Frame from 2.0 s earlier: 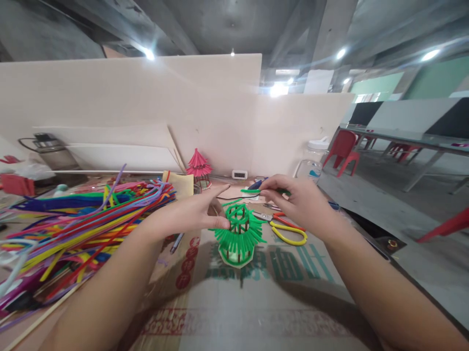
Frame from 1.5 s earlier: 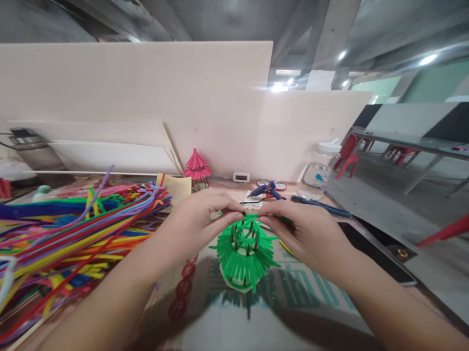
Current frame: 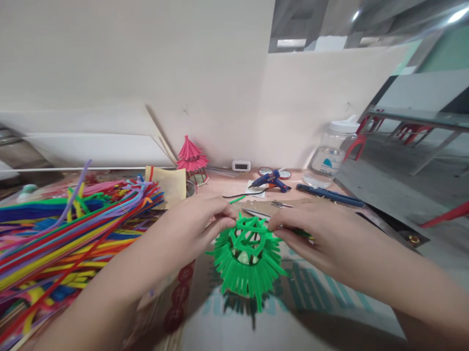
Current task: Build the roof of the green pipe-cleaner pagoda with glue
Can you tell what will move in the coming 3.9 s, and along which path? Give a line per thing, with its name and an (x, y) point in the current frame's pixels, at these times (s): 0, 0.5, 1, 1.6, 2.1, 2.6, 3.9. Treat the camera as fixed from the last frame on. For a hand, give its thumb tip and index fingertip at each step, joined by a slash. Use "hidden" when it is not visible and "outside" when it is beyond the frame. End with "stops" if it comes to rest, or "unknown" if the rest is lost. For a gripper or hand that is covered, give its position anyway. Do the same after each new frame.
short green pipe-cleaner piece: (251, 224) (252, 224) (252, 224) (253, 226) (252, 225) (252, 226) (253, 242)
left hand: (233, 219)/(230, 228) (240, 215)/(237, 226) (241, 214)/(236, 228) (242, 222)/(237, 232) (243, 223)/(238, 230) (242, 223)/(239, 230) (240, 237)/(241, 244)
right hand: (277, 230)/(267, 236) (276, 231)/(268, 240) (278, 234)/(268, 240) (277, 231)/(270, 241) (276, 229)/(274, 239) (273, 232)/(272, 242) (276, 244)/(276, 251)

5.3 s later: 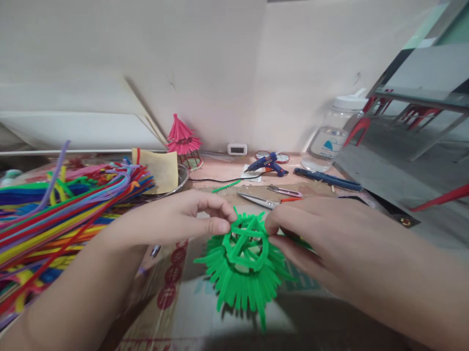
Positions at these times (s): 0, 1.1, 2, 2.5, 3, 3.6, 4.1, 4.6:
short green pipe-cleaner piece: (248, 232) (245, 225) (243, 230) (243, 233) (243, 233) (244, 211) (243, 209) (244, 217)
left hand: (232, 230)/(228, 237) (232, 222)/(231, 230) (233, 221)/(234, 228) (229, 222)/(223, 231) (231, 223)/(225, 229) (231, 215)/(229, 226) (231, 212)/(225, 221) (229, 213)/(228, 219)
right hand: (280, 238)/(280, 242) (267, 229)/(271, 237) (270, 252)/(261, 258) (275, 250)/(268, 253) (275, 246)/(271, 258) (269, 210)/(259, 213) (268, 207)/(263, 216) (270, 224)/(272, 233)

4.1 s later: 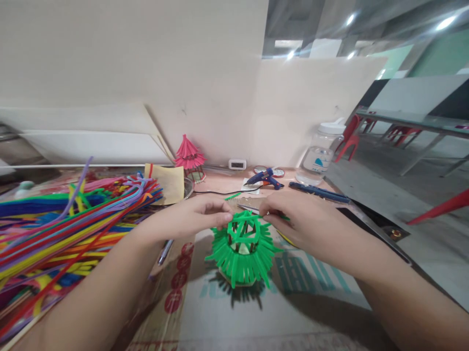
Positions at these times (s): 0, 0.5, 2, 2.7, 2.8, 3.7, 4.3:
short green pipe-cleaner piece: (246, 216) (247, 223) (247, 225) (246, 224) (246, 224) (231, 196) (264, 226)
left hand: (237, 218)/(231, 227) (235, 220)/(234, 225) (236, 223)/(234, 227) (237, 223)/(233, 227) (237, 223)/(233, 228) (230, 200)/(235, 194) (253, 228)/(271, 218)
right hand: (267, 214)/(263, 223) (269, 228)/(270, 236) (267, 231)/(266, 237) (263, 233)/(262, 235) (265, 231)/(263, 235) (267, 228)/(265, 235) (276, 220)/(274, 227)

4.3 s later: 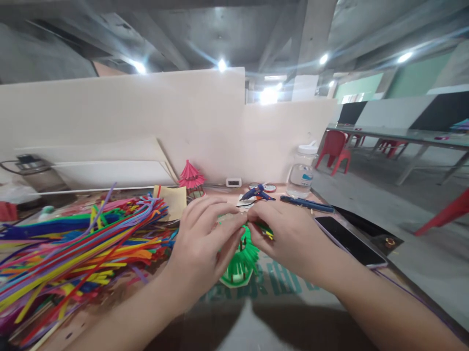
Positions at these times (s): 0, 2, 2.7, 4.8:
short green pipe-cleaner piece: (244, 226) (209, 183) (232, 204) (161, 188)
left hand: (236, 228)/(247, 219) (203, 197)/(207, 203) (226, 215)/(226, 223) (165, 180)/(163, 164)

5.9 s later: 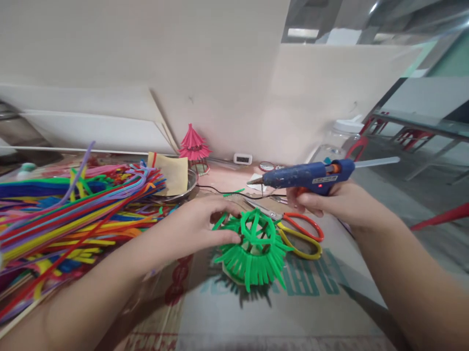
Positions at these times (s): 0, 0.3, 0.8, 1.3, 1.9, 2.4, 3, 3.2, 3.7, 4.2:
green pipe-cleaner pagoda: (253, 251) (257, 248) (249, 247) (250, 250) (250, 249) (251, 249) (240, 237) (237, 238) (233, 240) (233, 240)
short green pipe-cleaner piece: (220, 222) (225, 227) (217, 232) (219, 233) (220, 232) (220, 231) (212, 216) (208, 215) (182, 201) (213, 200)
blue hot glue gun: (311, 175) (316, 195) (316, 205) (319, 207) (320, 206) (319, 206) (303, 179) (287, 176) (272, 175) (275, 179)
left hand: (241, 237)/(246, 219) (241, 238)/(244, 229) (230, 237)/(239, 226) (234, 241)/(243, 230) (234, 239)/(243, 230) (232, 239)/(242, 230) (229, 226)/(234, 220) (222, 228)/(222, 223) (196, 191)/(203, 188) (212, 201)/(222, 174)
right hand: (292, 195)/(290, 197) (318, 213)/(296, 213) (307, 234)/(311, 229) (299, 232)/(325, 231) (296, 229)/(325, 226) (295, 225)/(321, 228) (292, 186)/(284, 199) (280, 186)/(277, 189) (269, 182)/(273, 182) (294, 180)/(291, 179)

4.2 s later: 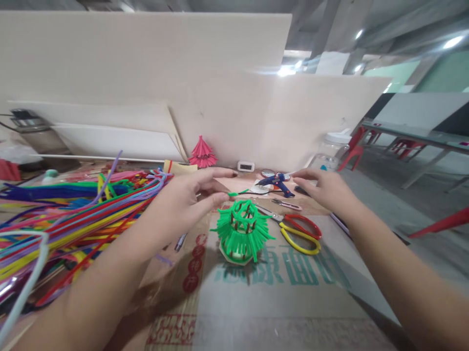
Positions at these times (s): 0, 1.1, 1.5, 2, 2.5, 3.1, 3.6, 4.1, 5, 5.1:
green pipe-cleaner pagoda: (243, 233) (243, 233) (243, 233) (244, 232) (247, 234) (246, 234) (248, 234) (252, 241) stops
short green pipe-cleaner piece: (230, 195) (255, 203) (253, 203) (253, 199) (254, 211) (251, 218) (251, 216) (254, 222) stops
left hand: (230, 196)/(237, 175) (242, 202)/(236, 211) (242, 205)/(237, 209) (234, 225)/(242, 204) (239, 233)/(247, 215) (240, 234)/(248, 215) (240, 233)/(247, 213) (250, 241)/(256, 223) stops
right hand: (293, 183)/(291, 182) (275, 202)/(272, 206) (271, 204)/(270, 208) (271, 202)/(272, 206) (269, 216)/(272, 223) (265, 223)/(270, 231) (264, 225)/(267, 229) (261, 223)/(262, 224) (271, 228)/(259, 231) (270, 229)/(258, 232)

